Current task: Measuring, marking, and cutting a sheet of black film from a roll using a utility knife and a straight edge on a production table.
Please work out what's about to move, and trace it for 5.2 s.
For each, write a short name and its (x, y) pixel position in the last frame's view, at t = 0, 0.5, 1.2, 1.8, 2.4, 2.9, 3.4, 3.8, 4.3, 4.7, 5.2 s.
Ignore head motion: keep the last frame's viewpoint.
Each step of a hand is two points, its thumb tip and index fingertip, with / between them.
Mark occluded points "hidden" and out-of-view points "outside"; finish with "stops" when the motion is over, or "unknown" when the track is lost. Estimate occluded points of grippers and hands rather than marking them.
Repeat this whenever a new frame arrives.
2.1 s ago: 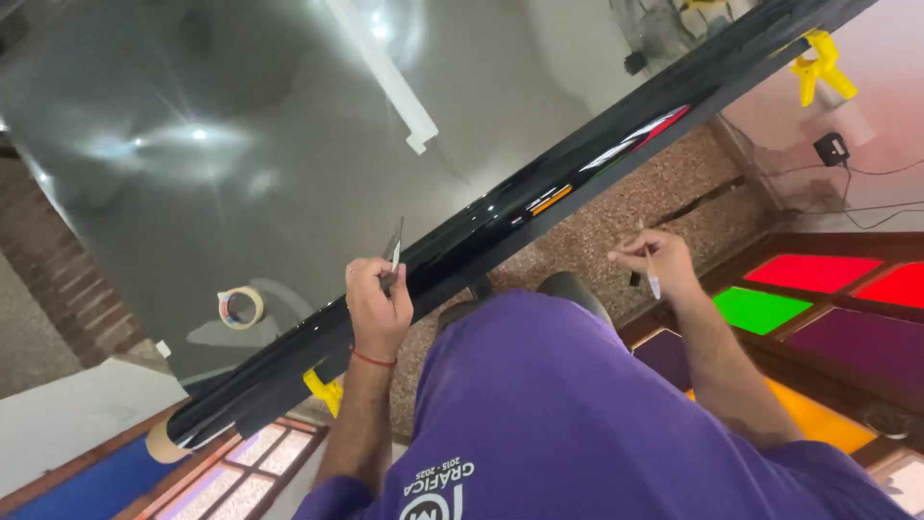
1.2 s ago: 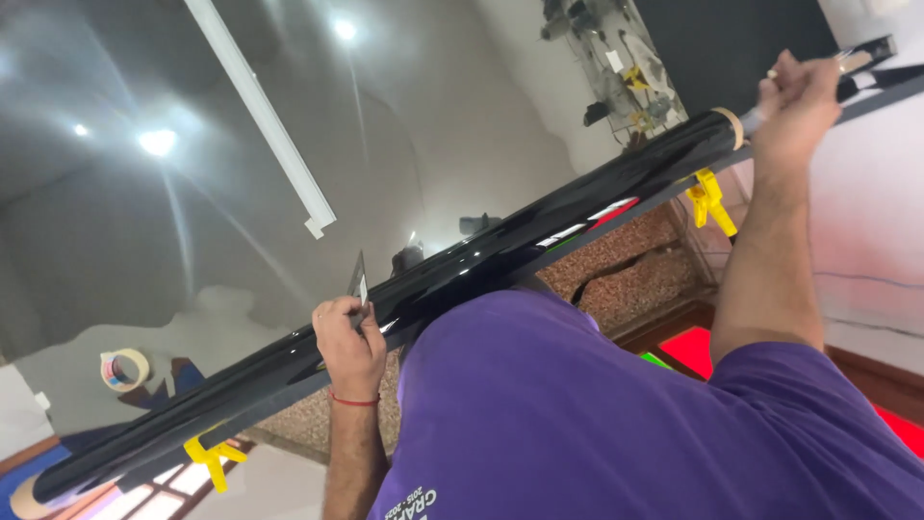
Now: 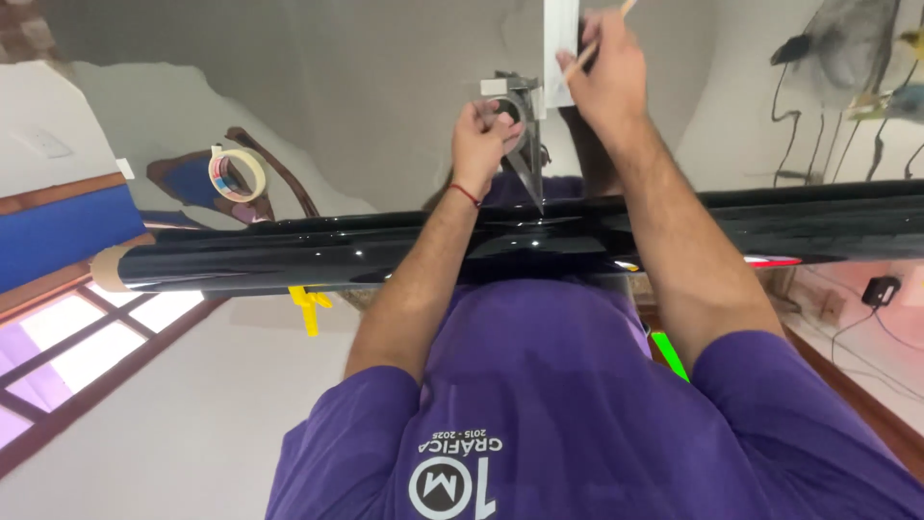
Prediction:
orange ballpoint pen: (592, 46) (568, 32) (734, 65) stops
roll of masking tape: (237, 175) (237, 175) (464, 111) (589, 169) (590, 299) (652, 265) (709, 172) (769, 93) stops
small piece of masking tape: hidden hidden hidden hidden hidden hidden hidden (593, 217) (587, 182) (586, 194) (591, 195)
left hand: (505, 116)/(498, 106) (458, 118)/(440, 113) (459, 150)/(431, 104) (574, 176)/(573, 159) (567, 304)/(572, 306) (612, 274)/(608, 272) (536, 224)/(538, 225) (587, 214)/(578, 163) (506, 210)/(498, 188) (507, 212)/(499, 204) (515, 151)/(496, 72)
right hand: (564, 58)/(589, 39) (564, 22)/(586, 9) (582, 148)/(589, 104) (579, 222)/(582, 214) (579, 299)/(565, 283) (610, 276)/(611, 264) (685, 220)/(666, 198) (647, 166)/(666, 118) (597, 199)/(596, 186) (595, 223)/(602, 198) (596, 225)/(603, 195)

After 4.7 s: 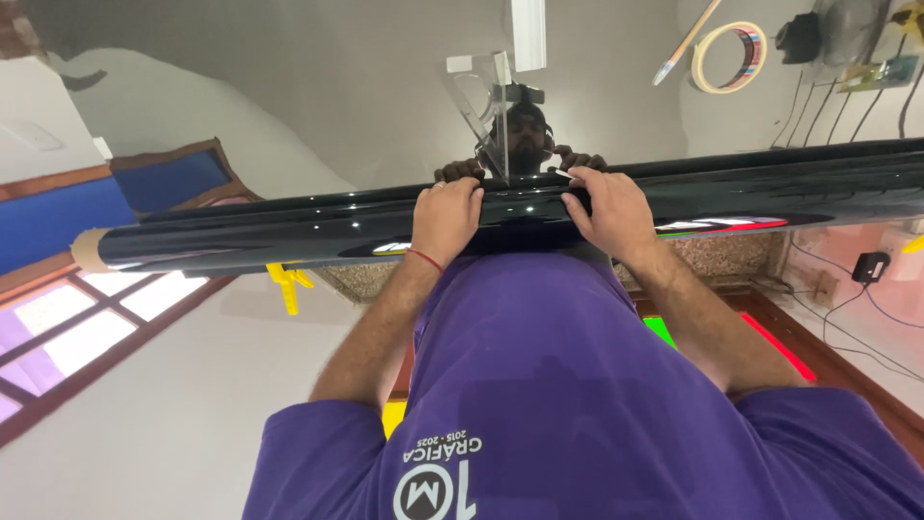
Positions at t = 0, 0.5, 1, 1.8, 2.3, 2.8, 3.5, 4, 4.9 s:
clear plastic set square: (481, 97) (487, 106) (439, 93) (476, 112) (533, 107) (528, 106) (523, 103) (527, 79) (532, 69)
long white straight edge: (528, 35) (528, 35) (528, 35) (559, 19) (586, 29) stops
small piece of masking tape: (557, 169) (562, 170) hidden hidden hidden (540, 64) (563, 59) (559, 37) (566, 37)
left hand: (483, 191)/(477, 184) (490, 133)/(468, 55) (425, 100)/(398, 60) (475, 149)/(455, 139) (531, 144)/(515, 152) (524, 146)/(500, 73) (521, 153)/(506, 83) (518, 125)/(508, 48) (516, 110)/(507, 35)
right hand: (567, 198)/(572, 173) (568, 199)/(574, 170) (567, 179)/(591, 137) (550, 50)/outside (551, 105)/(576, 46) (533, 143)/(547, 63) (531, 155)/(573, 65) (535, 115)/(570, 41) (536, 108)/(574, 39)

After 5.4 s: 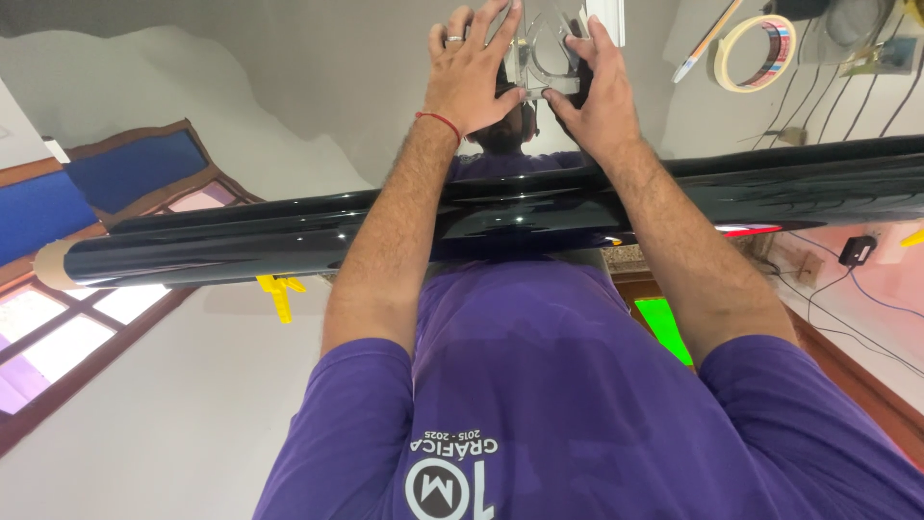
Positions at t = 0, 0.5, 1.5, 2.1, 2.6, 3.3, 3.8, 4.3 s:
clear plastic set square: (547, 52) (547, 50) (569, 57) (562, 43) (561, 55) (566, 59) (568, 60) (565, 68)
small piece of masking tape: hidden hidden hidden (543, 29) (512, 90) (509, 89) (515, 85) hidden
left hand: (523, 94)/(517, 8) (525, 94)/(518, 7) (561, 26)/(569, 24) (529, 31)/(531, 40) (513, 95)/(509, 93) (509, 91)/(502, 88) (512, 126)/(516, 93) (513, 134)/(520, 96)
right hand: (546, 93)/(596, 20) (546, 94)/(594, 19) (549, 94)/(578, 25) (546, 92)/(576, 15) (544, 91)/(558, 37) (544, 90)/(559, 36) (545, 96)/(561, 37) (548, 91)/(570, 68)

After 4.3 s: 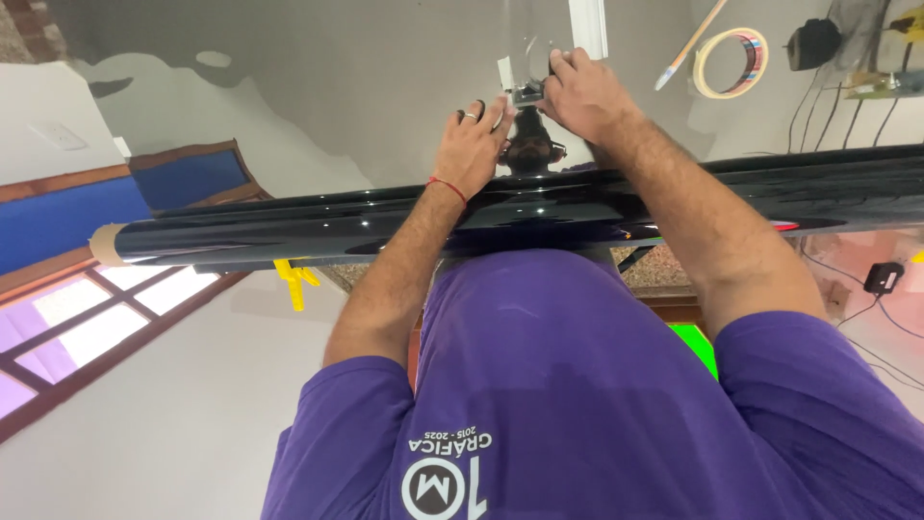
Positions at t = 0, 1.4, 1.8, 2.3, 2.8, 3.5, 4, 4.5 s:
orange ballpoint pen: (692, 42) outside outside (521, 1) (520, 28) (514, 33) (513, 35) (583, 14)
left hand: (505, 142)/(510, 107) (593, 112)/(544, 76) (591, 114)/(545, 78) stops
right hand: (535, 103)/(555, 83) outside (504, 42)/(507, 35) (514, 43)/(513, 41) (527, 69)/(529, 69) (525, 73)/(528, 69) (525, 71)/(529, 69) (534, 49)/(536, 47)

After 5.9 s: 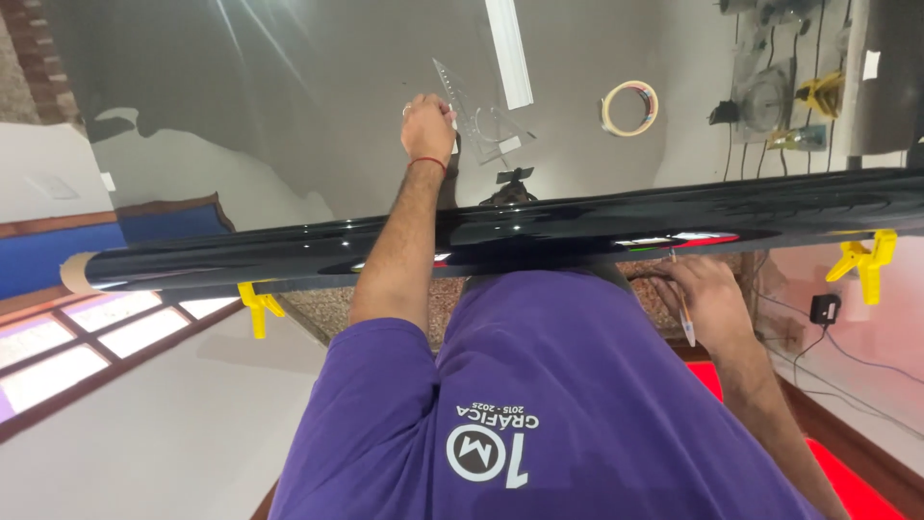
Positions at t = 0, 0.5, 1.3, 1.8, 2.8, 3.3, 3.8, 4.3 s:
orange ballpoint pen: (681, 303) (680, 311) (703, 282) outside outside stops
small piece of masking tape: hidden hidden hidden (652, 196) (861, 181) outside outside outside
left hand: (449, 114)/(446, 116) (440, 108)/(442, 103) (493, 157)/(479, 166) (641, 205)/(638, 185) (822, 200)/(811, 166) (797, 208)/(799, 201) (644, 144)/(633, 127) (590, 133)/(569, 127)
right hand: (654, 283)/(655, 271) (654, 287)/(655, 271) (693, 262)/(693, 249) outside (820, 196)/(827, 179) (788, 214)/(791, 204) outside outside

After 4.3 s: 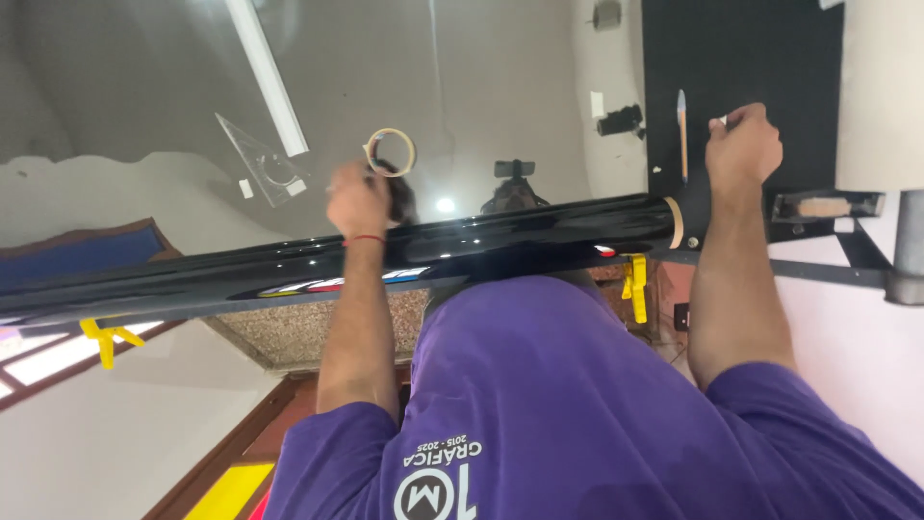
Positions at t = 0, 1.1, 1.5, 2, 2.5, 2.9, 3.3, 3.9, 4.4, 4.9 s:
clear plastic set square: (266, 166) (513, 79) (628, 100) (612, 104) (611, 100) stops
roll of masking tape: (390, 152) (390, 152) (390, 152) (389, 160) (402, 162) (411, 157) (599, 146) (640, 164) (628, 145) (642, 135)
left hand: (374, 171)/(356, 166) (474, 113)/(472, 102) (537, 161)/(527, 137) (410, 180)/(398, 170) (420, 181)/(413, 173) (426, 179)/(421, 168) (577, 197)/(580, 184) (629, 186)/(615, 130) (603, 172)/(610, 133) (617, 179)/(609, 178)
right hand: (712, 121)/(728, 120) (629, 139)/(639, 112) (643, 119)/(643, 91) (598, 154)/(627, 91) (593, 142)/(629, 79) (594, 139)/(631, 76) (577, 187)/(569, 167) (624, 221)/(601, 212) (607, 205)/(599, 200) (613, 187)/(612, 163)

